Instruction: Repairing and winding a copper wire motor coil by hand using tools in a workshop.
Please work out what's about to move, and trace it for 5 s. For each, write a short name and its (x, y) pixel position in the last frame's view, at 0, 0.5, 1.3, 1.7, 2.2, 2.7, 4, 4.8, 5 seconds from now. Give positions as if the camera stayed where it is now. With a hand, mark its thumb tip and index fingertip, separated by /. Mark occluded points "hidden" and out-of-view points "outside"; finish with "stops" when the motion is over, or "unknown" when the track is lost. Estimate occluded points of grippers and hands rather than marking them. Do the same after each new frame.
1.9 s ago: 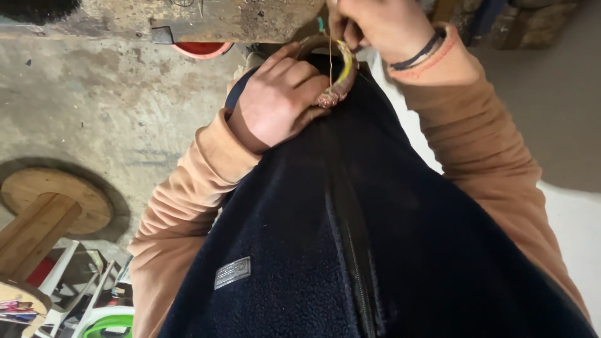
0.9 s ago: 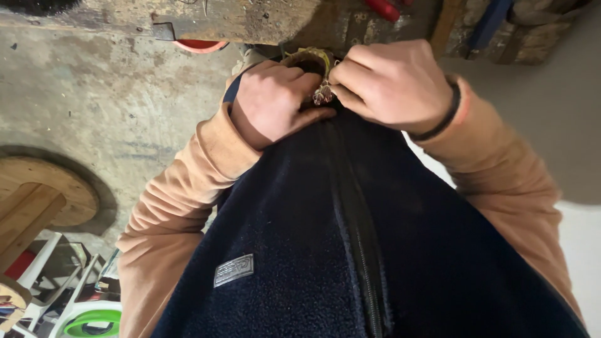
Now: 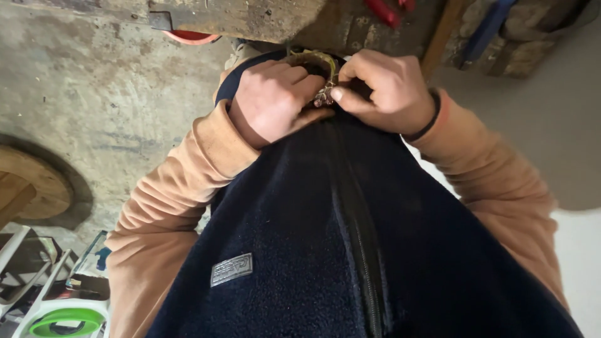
copper wire motor coil: (317, 79) (310, 73) (310, 75) (309, 76) (318, 80) (324, 70) (332, 88) (317, 82) (318, 84)
left hand: (325, 114)/(312, 90) (327, 105)/(309, 91) (325, 111)/(307, 94) (321, 112)/(308, 97) (320, 112)/(313, 89) (319, 114)/(327, 85) (317, 124)/(325, 96) (320, 112)/(312, 85) (318, 113)/(314, 88)
right hand: (334, 91)/(346, 79) (330, 94)/(339, 82) (336, 89)/(349, 80) (333, 95)/(346, 82) (353, 95)/(359, 91) (339, 99)/(342, 91) (333, 34)/(338, 26) (321, 104)/(330, 85) (324, 106)/(329, 94)

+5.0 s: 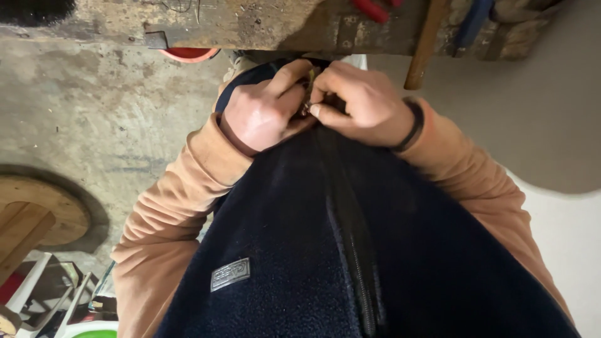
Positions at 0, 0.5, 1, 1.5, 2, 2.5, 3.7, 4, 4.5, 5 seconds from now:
copper wire motor coil: (308, 89) (312, 92) (307, 95) (308, 94) (311, 81) (295, 104) (297, 125) (295, 127) (299, 128) (301, 127)
red-handled flat screwdriver: hidden hidden hidden hidden hidden hidden (381, 95) (376, 100) (359, 115) (385, 99)
left hand: (310, 118)/(303, 93) (317, 114)/(308, 89) (310, 115)/(303, 94) (312, 115)/(301, 98) (306, 119)/(304, 92) (289, 140)/(283, 103) (296, 157)/(296, 130) (296, 158)/(293, 133) (303, 157)/(297, 136) (303, 155)/(299, 133)
right hand: (315, 110)/(319, 99) (324, 99)/(331, 83) (323, 97)/(330, 81) (328, 97)/(332, 90) (379, 35)/(384, 32) outside (392, 93)/(382, 85) (388, 96)/(376, 84) (372, 120)/(356, 108) (396, 96)/(379, 88)

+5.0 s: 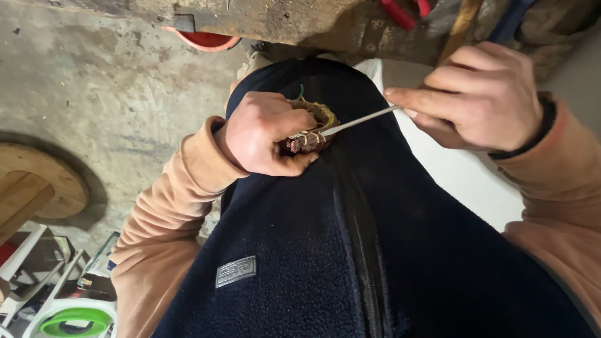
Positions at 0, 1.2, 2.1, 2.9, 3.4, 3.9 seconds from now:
copper wire motor coil: (310, 128) (311, 131) (317, 137) (313, 115) (291, 83) (313, 101)
red-handled flat screwdriver: (396, 107) (383, 114) (394, 100) hidden hidden hidden
left hand: (309, 155)/(307, 133) (311, 160)/(305, 140) (315, 158)/(317, 139) (316, 138)/(313, 116) (310, 119)/(302, 96) (326, 129)/(314, 111)
right hand: (407, 105)/(391, 95) (388, 120)/(375, 111) (334, 166)/(355, 139) (341, 79)/(366, 54) (312, 116)/(317, 96) (348, 135)/(364, 125)

